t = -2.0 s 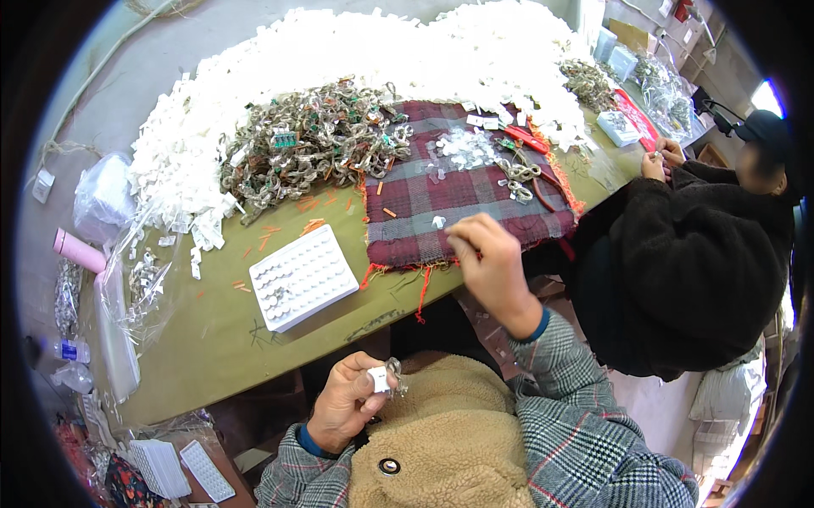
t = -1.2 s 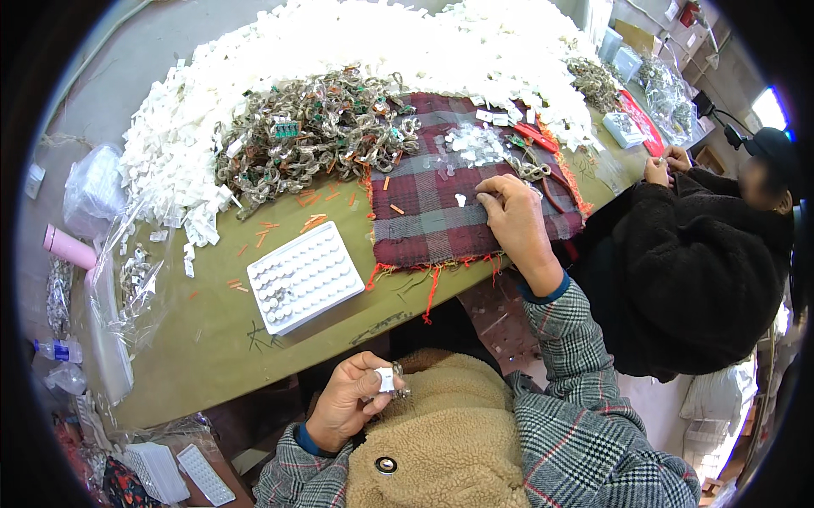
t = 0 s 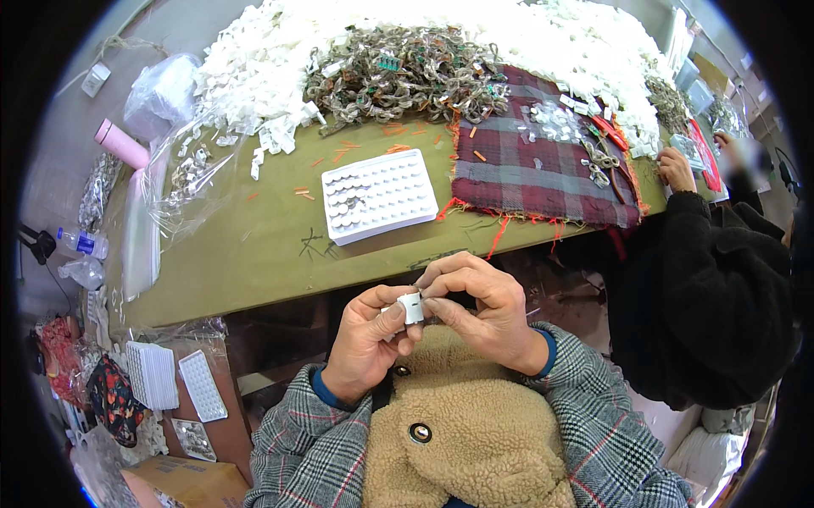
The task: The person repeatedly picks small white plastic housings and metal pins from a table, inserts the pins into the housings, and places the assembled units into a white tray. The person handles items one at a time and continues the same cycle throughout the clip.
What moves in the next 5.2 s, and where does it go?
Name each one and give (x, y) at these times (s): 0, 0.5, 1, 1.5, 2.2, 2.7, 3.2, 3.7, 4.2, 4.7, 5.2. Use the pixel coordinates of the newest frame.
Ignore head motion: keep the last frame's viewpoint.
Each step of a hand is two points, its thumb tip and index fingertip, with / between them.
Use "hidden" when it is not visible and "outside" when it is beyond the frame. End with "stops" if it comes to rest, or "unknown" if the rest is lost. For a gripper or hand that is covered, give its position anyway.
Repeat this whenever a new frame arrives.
white plastic hinged housing: hidden hidden hidden hidden hidden hidden (265, 171) (386, 273) (369, 233) (304, 233) (304, 220)
left hand: (395, 305)/(413, 290) (399, 304)/(416, 292) (405, 304)/(419, 292) (399, 297)/(411, 292) (211, 155)/(209, 147) (260, 158)/(262, 160) (256, 174)/(255, 172) (370, 279)/(379, 266) (346, 237)/(360, 230) (303, 236)/(314, 234) (314, 225)/(308, 221)
right hand: (431, 303)/(430, 294) (433, 306)/(434, 297) (432, 308)/(431, 300) (419, 304)/(420, 296) (474, 262)/(472, 257) (472, 257)/(470, 252) (467, 258)/(466, 255) (398, 266)/(392, 258) (385, 255)/(393, 239) (375, 247)/(365, 231) (376, 126)/(378, 119)

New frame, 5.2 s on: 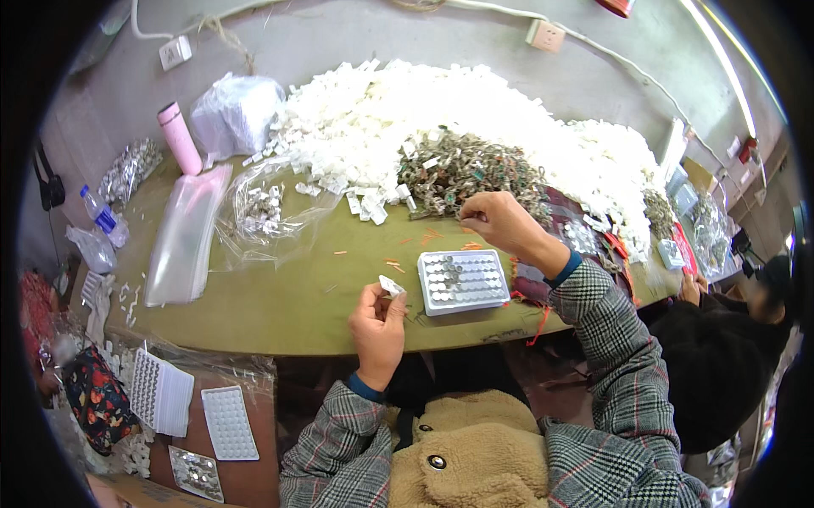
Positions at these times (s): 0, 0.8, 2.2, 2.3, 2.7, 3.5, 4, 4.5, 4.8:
white plastic hinged housing: (392, 287) (394, 290) (386, 301) (386, 301) (392, 292) (474, 298) (484, 314) (477, 290) (471, 291)
white plastic hinged housing: (406, 196) (400, 197) (405, 228) stops
coiled LED wire with green circuit board: hidden hidden hidden (535, 216) (540, 188) (499, 293) (491, 293) (497, 301) (481, 302)
left hand: (402, 294)/(395, 289) (404, 298)/(398, 293) (395, 310)/(388, 305) (396, 309)/(389, 304) (401, 301)/(394, 296) (481, 316)/(478, 301) (487, 330)/(482, 313) (481, 305)/(477, 293) (470, 302)/(472, 296)
right hand: (466, 224)/(466, 218) (407, 204)/(408, 203) (527, 232)/(535, 231) (530, 223)/(542, 223) (537, 191)/(538, 188) (521, 288)/(517, 266) (500, 294)/(494, 292) (506, 304)/(504, 303) (489, 309)/(488, 301)

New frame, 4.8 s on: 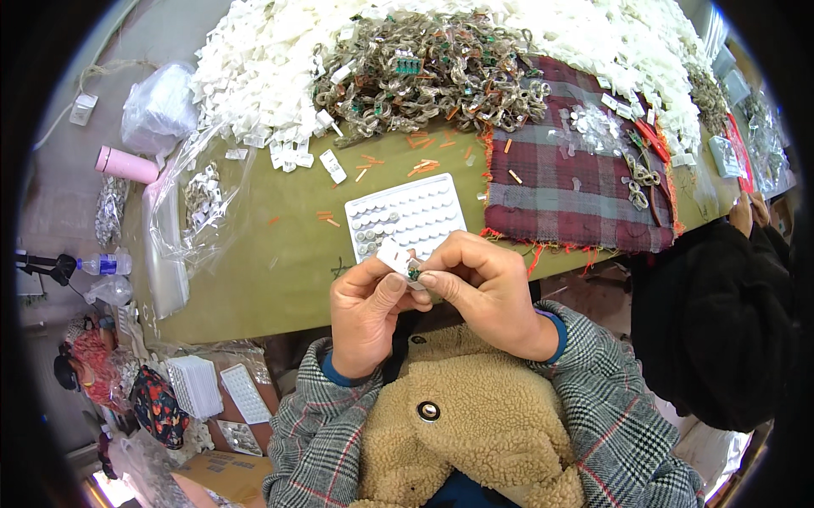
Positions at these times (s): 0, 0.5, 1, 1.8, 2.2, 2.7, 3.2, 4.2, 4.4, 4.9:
white plastic hinged housing: (398, 259) (359, 295) (374, 318) (414, 301) (372, 288) (365, 280) (366, 278) (365, 286) (368, 284) (368, 278)
coiled LED wire with green circuit board: (415, 272) (383, 297) (397, 308) hidden hidden hidden hidden hidden hidden hidden
left hand: (397, 277)/(408, 260) (381, 305)/(377, 282) (397, 325)/(380, 307) (412, 320)/(422, 301) (372, 307)/(384, 289) (358, 294)/(372, 277) (359, 295)/(372, 275) (367, 298)/(378, 285) (371, 296)/(379, 285) (362, 293)/(379, 276)
right hand: (424, 283)/(425, 270) (406, 312)/(395, 294) (413, 313)/(413, 307) (425, 320)/(431, 309) (415, 256)/(415, 244) (416, 214)/(408, 204) (404, 269)/(393, 261) (416, 241)/(404, 215) (405, 233)/(396, 204) (392, 279)/(379, 267)

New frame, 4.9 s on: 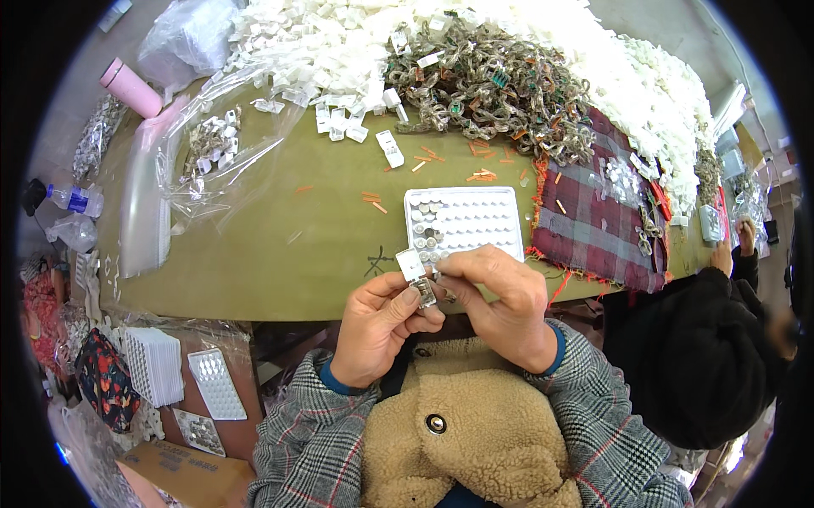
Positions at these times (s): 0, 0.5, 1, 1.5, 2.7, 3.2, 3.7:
white plastic hinged housing: (415, 274) (412, 282) (458, 297) (448, 320) (503, 315) (499, 327) (498, 325)
left hand: (407, 289)/(425, 274) (399, 299)/(412, 297) (460, 314)/(467, 304) (423, 305)/(452, 305) (499, 309)/(501, 302) (496, 324)/(500, 314) (495, 322)/(501, 310)
right hand: (449, 280)/(446, 263) (429, 315)/(428, 304) (495, 285)/(486, 275) (450, 342)/(457, 320) (603, 248)/(607, 241) (599, 241)/(602, 239) (587, 238)/(590, 231)

